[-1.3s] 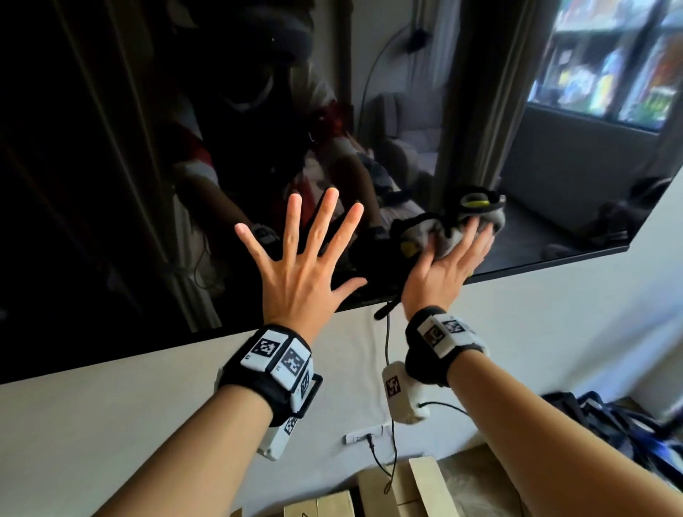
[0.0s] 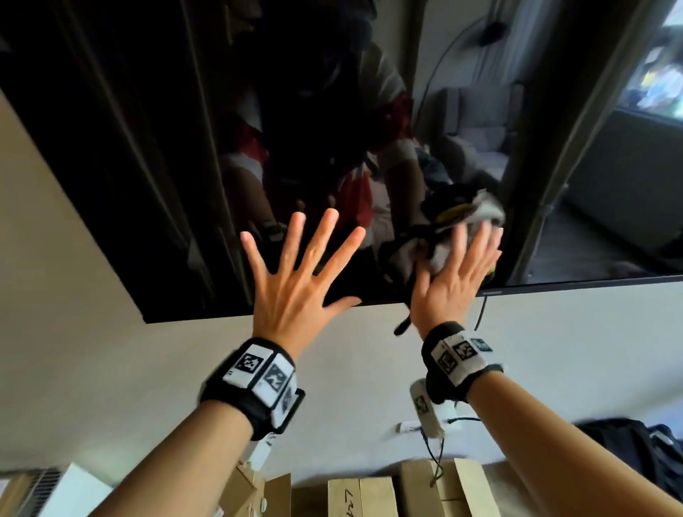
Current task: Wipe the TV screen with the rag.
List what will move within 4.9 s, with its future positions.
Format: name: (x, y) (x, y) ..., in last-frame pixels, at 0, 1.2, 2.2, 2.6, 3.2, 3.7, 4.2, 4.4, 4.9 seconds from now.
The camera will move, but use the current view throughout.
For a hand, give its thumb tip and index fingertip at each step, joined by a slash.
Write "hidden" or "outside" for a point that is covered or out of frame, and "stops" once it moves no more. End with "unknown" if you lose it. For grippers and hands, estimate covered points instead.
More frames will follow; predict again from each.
gray and yellow rag: (459, 237) (339, 228) (184, 241) (175, 293) (202, 303) (280, 298) (317, 294) (299, 296) (377, 286)
left hand: (345, 290)/(339, 224) (247, 293)/(212, 223) (144, 309)/(138, 266) (139, 293)/(144, 271) (139, 298)/(160, 279) (134, 310)/(139, 286) (147, 315)/(122, 311) (180, 316)/(151, 319) (277, 307)/(262, 291)
right hand: (424, 250)/(464, 216) (305, 262)/(306, 219) (178, 280)/(147, 241) (190, 309)/(143, 281) (244, 313)/(184, 298) (312, 302)/(252, 296) (342, 301)/(288, 291) (352, 301)/(302, 293) (408, 297)/(361, 285)

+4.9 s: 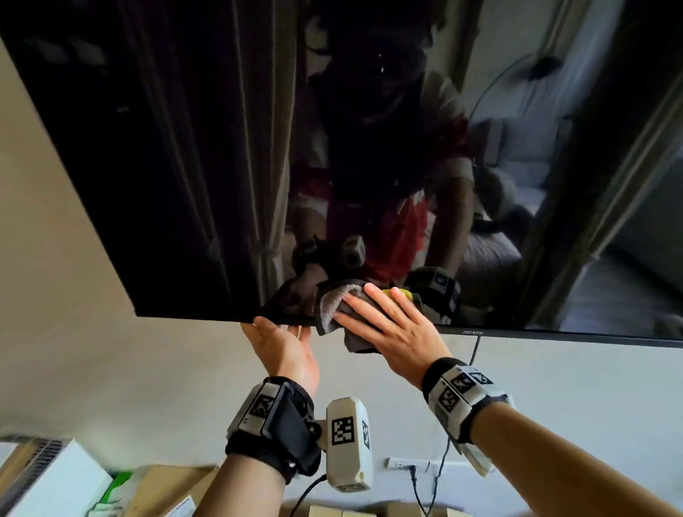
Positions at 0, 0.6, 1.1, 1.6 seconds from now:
gray and yellow rag: (357, 310) (588, 329) (636, 331) (633, 330)
left hand: (258, 317)/(248, 299) (410, 327)/(391, 320) (483, 326)/(458, 316) (525, 329)/(498, 319)
right hand: (390, 325)/(340, 307) (611, 342)/(565, 319) (638, 344)/(605, 317) (632, 344)/(615, 317)

